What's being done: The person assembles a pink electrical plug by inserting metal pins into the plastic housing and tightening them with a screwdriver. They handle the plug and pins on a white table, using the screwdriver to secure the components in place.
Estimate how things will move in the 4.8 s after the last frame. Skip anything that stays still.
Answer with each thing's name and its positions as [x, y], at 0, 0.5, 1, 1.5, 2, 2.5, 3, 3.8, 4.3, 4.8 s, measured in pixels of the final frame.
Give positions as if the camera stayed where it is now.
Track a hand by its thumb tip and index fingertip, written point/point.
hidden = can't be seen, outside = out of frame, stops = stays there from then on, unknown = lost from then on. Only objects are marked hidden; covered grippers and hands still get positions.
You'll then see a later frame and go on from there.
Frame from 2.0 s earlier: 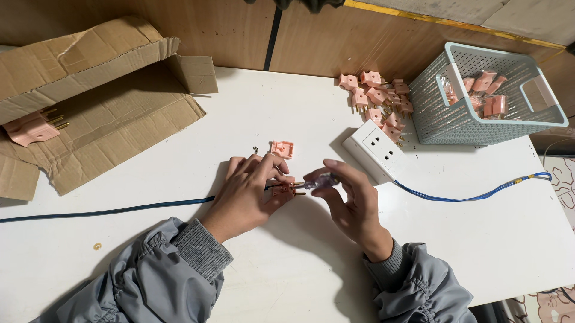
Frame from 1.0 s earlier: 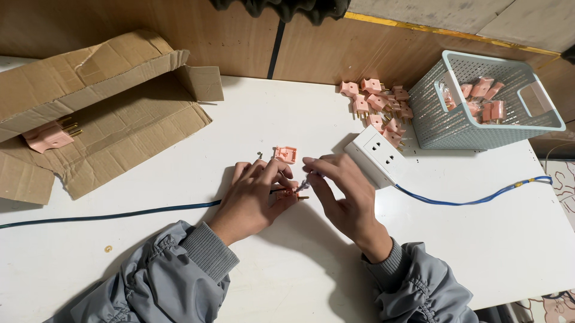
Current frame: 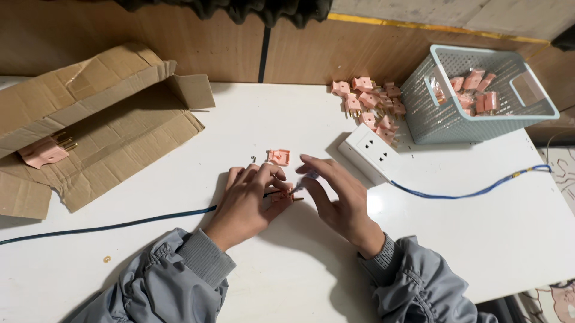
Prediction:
clear-handled screwdriver: [304, 181] [309, 181] [304, 182] [310, 180] [336, 162] [311, 149] [316, 152] stops
pink plug cover: [279, 157] [279, 157] [279, 157] [279, 157] [279, 157] [279, 157] [285, 166] [292, 180] [284, 199] [282, 193]
left hand: [292, 203]/[284, 181] [290, 203]/[281, 183] [291, 202]/[283, 183] [290, 204]/[281, 186] [289, 205]/[282, 184] [250, 169]/[244, 154] [270, 183]/[269, 157] [275, 215]/[275, 163] [270, 207]/[275, 166] [272, 195]/[273, 176]
right hand: [307, 178]/[303, 159] [307, 178]/[302, 166] [306, 179]/[297, 166] [303, 178]/[303, 159] [341, 162]/[348, 145] [317, 164]/[319, 150] [296, 164]/[287, 157] [294, 195]/[291, 172] [287, 210]/[281, 194] [288, 204]/[280, 188]

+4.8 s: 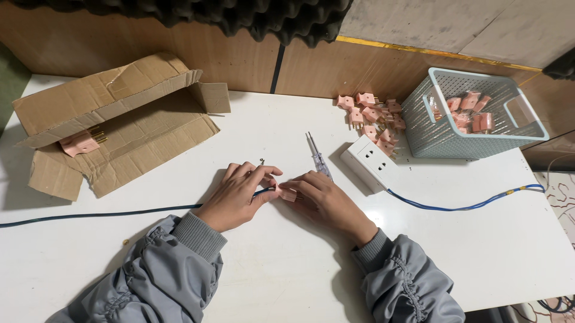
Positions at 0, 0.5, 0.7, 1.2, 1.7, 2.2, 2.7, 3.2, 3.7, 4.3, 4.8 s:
pink two-pin plug body with blue cable: [286, 194] [288, 191] [286, 192] [249, 159] [252, 157] [258, 164] [280, 185] [282, 180] [261, 160] [256, 154] [266, 159]
pink plug cover: [287, 193] [289, 190] [286, 190] [250, 157] [252, 155] [259, 162] [280, 183] [283, 177] [261, 159] [256, 153] [267, 158]
left hand: [278, 194]/[279, 177] [279, 194]/[276, 188] [278, 197]/[274, 191] [252, 163]/[246, 158] [248, 161]/[246, 158] [251, 165]/[249, 167] [270, 185]/[268, 188] [275, 186]/[275, 185] [256, 163]/[258, 154] [259, 162]/[251, 150] [266, 166]/[266, 157]
right hand: [292, 204]/[286, 189] [294, 196]/[292, 185] [298, 193]/[293, 188] [294, 182]/[289, 167] [271, 162]/[270, 155] [272, 168]/[270, 161] [289, 188]/[284, 190] [283, 183]/[283, 173] [279, 171]/[280, 162] [277, 166]/[277, 163] [274, 167]/[276, 163]

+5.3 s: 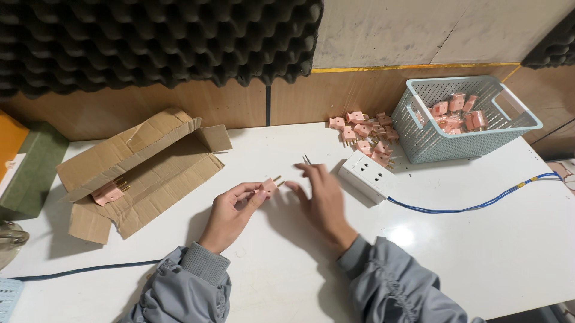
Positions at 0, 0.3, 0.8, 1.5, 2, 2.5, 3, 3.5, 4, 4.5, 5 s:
clear-handled screwdriver: [311, 169] [318, 179] [292, 195] [290, 197] [291, 199] [295, 195] [300, 202] [302, 204] stops
pink two-pin plug body with blue cable: [268, 188] [254, 178] [252, 176] [258, 178] [258, 179] [259, 181] [275, 199] [280, 207] [284, 213] [281, 212] [279, 209]
pink plug cover: [268, 187] [254, 177] [252, 175] [258, 178] [258, 178] [259, 180] [275, 198] [280, 206] [284, 212] [280, 211] [279, 208]
left hand: [265, 191]/[267, 186] [251, 183]/[256, 178] [250, 180]/[253, 177] [254, 184]/[257, 180] [257, 185]/[256, 182] [261, 190]/[253, 188] [270, 206]/[270, 205] [275, 210]/[276, 212] [276, 218]/[276, 219] [274, 215]/[275, 216] [272, 212]/[273, 212]
right hand: [288, 183]/[299, 169] [326, 188]/[331, 184] [302, 205]/[298, 193] [298, 205]/[297, 197] [298, 206]/[296, 197] [297, 205]/[302, 195] [298, 207]/[300, 200] [297, 211]/[298, 205] [303, 212]/[306, 205] [309, 207]/[301, 204] [309, 206]/[300, 206]

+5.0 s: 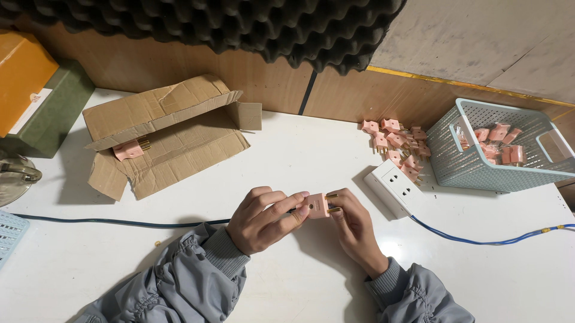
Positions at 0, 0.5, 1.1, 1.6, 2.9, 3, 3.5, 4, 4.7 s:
clear-handled screwdriver: [332, 205] [333, 205] [333, 205] [327, 205] [324, 195] [324, 196] [320, 198] [319, 199] [332, 183]
pink two-pin plug body with blue cable: [315, 206] [316, 206] [314, 206] [311, 199] [294, 168] [294, 169] [294, 171] [295, 170] [292, 165]
pink plug cover: [315, 205] [316, 205] [314, 205] [311, 198] [294, 167] [294, 168] [294, 170] [295, 169] [292, 164]
left hand: [307, 208]/[308, 208] [305, 210]/[308, 210] [298, 208]/[304, 210] [301, 197]/[299, 204] [290, 175]/[291, 164] [292, 175]/[293, 165] [288, 179]/[291, 170] [290, 181]/[292, 166] [289, 174]/[287, 156]
right hand: [336, 207]/[325, 205] [330, 210]/[325, 210] [331, 209]/[333, 204] [326, 211]/[323, 209] [326, 201]/[326, 192] [328, 201]/[325, 192] [322, 208]/[323, 194] [322, 205]/[317, 202] [337, 188]/[329, 182]

